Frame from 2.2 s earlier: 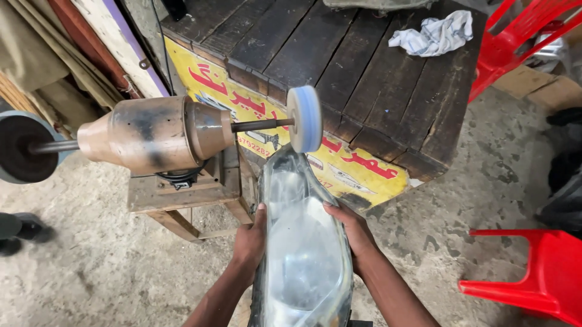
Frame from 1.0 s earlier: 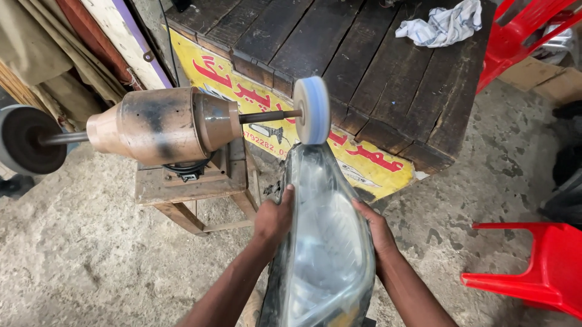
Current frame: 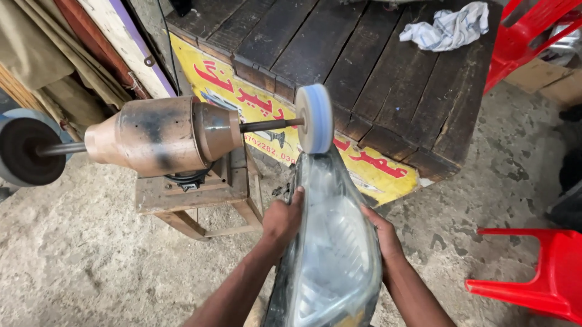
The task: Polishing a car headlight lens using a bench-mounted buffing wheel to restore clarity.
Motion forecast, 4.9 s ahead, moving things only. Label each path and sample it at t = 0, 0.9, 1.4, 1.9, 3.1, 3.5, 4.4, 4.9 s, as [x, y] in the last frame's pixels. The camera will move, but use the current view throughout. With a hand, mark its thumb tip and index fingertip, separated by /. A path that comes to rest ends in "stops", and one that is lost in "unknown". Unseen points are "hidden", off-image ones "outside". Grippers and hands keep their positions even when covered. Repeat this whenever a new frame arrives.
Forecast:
cloudy car headlight with amber corner: [331, 243] [336, 237] [321, 253] [327, 270] [327, 258] [332, 255] [332, 247] [336, 244]
left hand: [300, 188]/[293, 218] [305, 182]/[293, 207] [275, 211]/[273, 242] [283, 230]/[279, 261] [280, 217]/[279, 248] [282, 207]/[288, 238] [284, 201]/[289, 222] [287, 194]/[292, 221]
right hand: [360, 206]/[344, 211] [366, 201]/[354, 202] [344, 211]/[338, 198] [355, 238]/[348, 219] [351, 216]/[347, 204] [353, 205]/[345, 201] [353, 195]/[347, 189] [352, 193]/[354, 185]

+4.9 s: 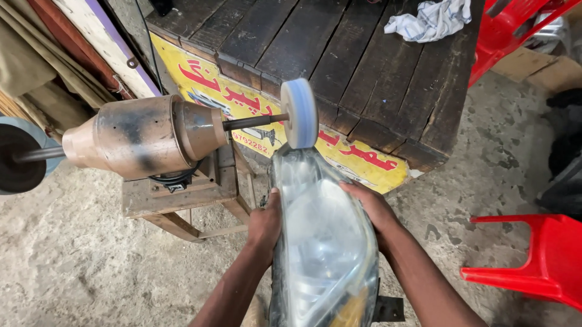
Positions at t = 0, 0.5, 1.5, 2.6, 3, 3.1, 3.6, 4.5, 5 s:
cloudy car headlight with amber corner: [324, 238] [318, 237] [338, 229] [312, 224] [317, 227] [318, 226] [306, 233] [320, 260] [314, 261]
left hand: [274, 191]/[280, 217] [275, 189]/[275, 215] [297, 179]/[294, 211] [280, 173]/[265, 199] [286, 175]/[275, 204] [286, 171]/[276, 201] [263, 197]/[259, 227] [272, 233]/[273, 263] [267, 228]/[267, 258]
right hand: [337, 186]/[340, 179] [333, 182]/[334, 173] [364, 188]/[356, 185] [342, 187]/[330, 188] [345, 192]/[331, 191] [345, 189]/[330, 192] [329, 193]/[326, 182] [342, 229]/[338, 209] [338, 229]/[334, 210]

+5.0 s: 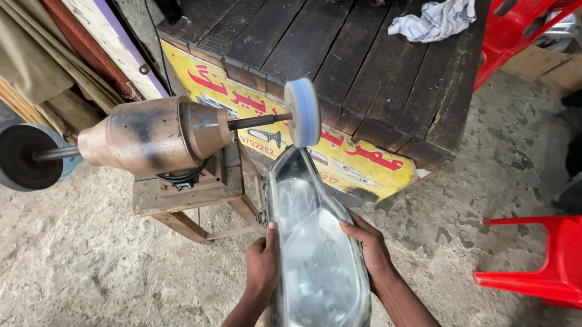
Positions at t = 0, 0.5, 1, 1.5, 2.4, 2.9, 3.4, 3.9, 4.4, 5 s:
cloudy car headlight with amber corner: [318, 256] [321, 258] [323, 261] [322, 250] [327, 237] [314, 237] [325, 228] [318, 222] [326, 223] [329, 223]
left hand: [271, 224]/[272, 255] [271, 220]/[271, 252] [277, 227]/[278, 258] [270, 212]/[284, 237] [276, 192]/[276, 213] [264, 189]/[265, 210] [275, 185]/[274, 208] [267, 182]/[264, 208] [276, 183]/[273, 209] [278, 186]/[278, 211]
right hand: [342, 224]/[338, 206] [342, 210]/[340, 197] [350, 229]/[347, 213] [341, 208]/[340, 188] [342, 197]/[333, 206] [332, 198]/[319, 205] [343, 191]/[328, 199] [335, 186]/[320, 194] [345, 185]/[330, 194] [347, 188]/[333, 193]

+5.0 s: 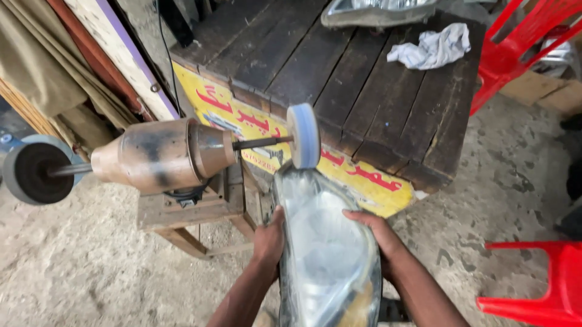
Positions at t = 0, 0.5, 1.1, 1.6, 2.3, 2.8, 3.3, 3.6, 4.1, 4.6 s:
cloudy car headlight with amber corner: [327, 253] [329, 252] [322, 248] [323, 247] [325, 244] [339, 245] [323, 242] [353, 242] [319, 242] [338, 241]
left hand: [279, 214]/[278, 237] [282, 210]/[281, 232] [275, 207]/[278, 230] [274, 208]/[284, 228] [281, 203]/[284, 226] [298, 199]/[295, 223] [284, 201]/[280, 224] [307, 198]/[305, 221] [274, 201]/[275, 226] [293, 200]/[295, 222]
right hand: [344, 219]/[331, 223] [346, 216]/[333, 222] [337, 210]/[325, 218] [335, 208]/[324, 216] [342, 208]/[330, 216] [349, 205]/[342, 215] [335, 201]/[327, 214] [370, 205]/[356, 214] [335, 205]/[323, 214] [355, 204]/[343, 211]

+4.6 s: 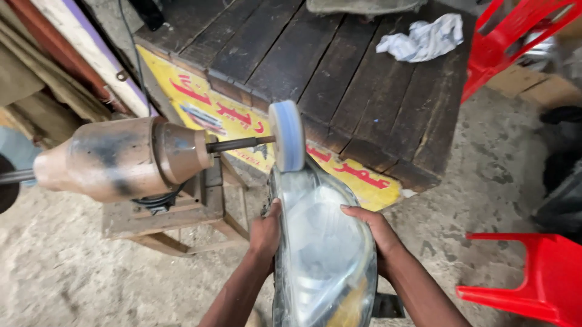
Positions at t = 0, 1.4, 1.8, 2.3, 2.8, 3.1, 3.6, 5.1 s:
cloudy car headlight with amber corner: [325, 245] [327, 248] [324, 269] [324, 273] [325, 276] [337, 291] [320, 285] [308, 292]
left hand: [277, 199]/[279, 221] [284, 197]/[286, 224] [281, 227]/[287, 251] [272, 243]/[282, 267] [273, 255]/[285, 276] [285, 269]/[296, 288] [270, 258]/[280, 282] [315, 285]/[278, 290]
right hand: [343, 208]/[330, 214] [350, 217]/[337, 222] [353, 254]/[337, 258] [351, 258]/[338, 247] [353, 264]/[340, 252] [367, 283]/[354, 267] [349, 266]/[335, 267] [335, 264]/[312, 288]

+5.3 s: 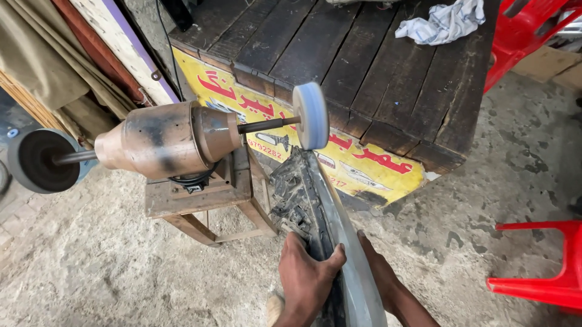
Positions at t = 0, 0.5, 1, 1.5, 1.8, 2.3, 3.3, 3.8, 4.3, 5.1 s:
cloudy car headlight with amber corner: [335, 256] [332, 253] [332, 242] [333, 233] [332, 227] [332, 217] [326, 205] [330, 222] [321, 215] [320, 198]
left hand: [341, 249]/[307, 256] [339, 242]/[306, 250] [337, 229]/[305, 234] [337, 218]/[307, 224] [333, 212]/[305, 217] [325, 197]/[300, 203] [312, 163]/[293, 176] [321, 187]/[297, 194] [314, 175]/[291, 185] [306, 162]/[297, 172]
right hand: [360, 231]/[337, 255] [356, 226]/[337, 251] [353, 215]/[337, 242] [355, 208]/[339, 231] [351, 203]/[337, 225] [347, 195]/[335, 218] [341, 177]/[332, 195] [350, 199]/[337, 218] [344, 192]/[329, 210] [337, 172]/[328, 188]

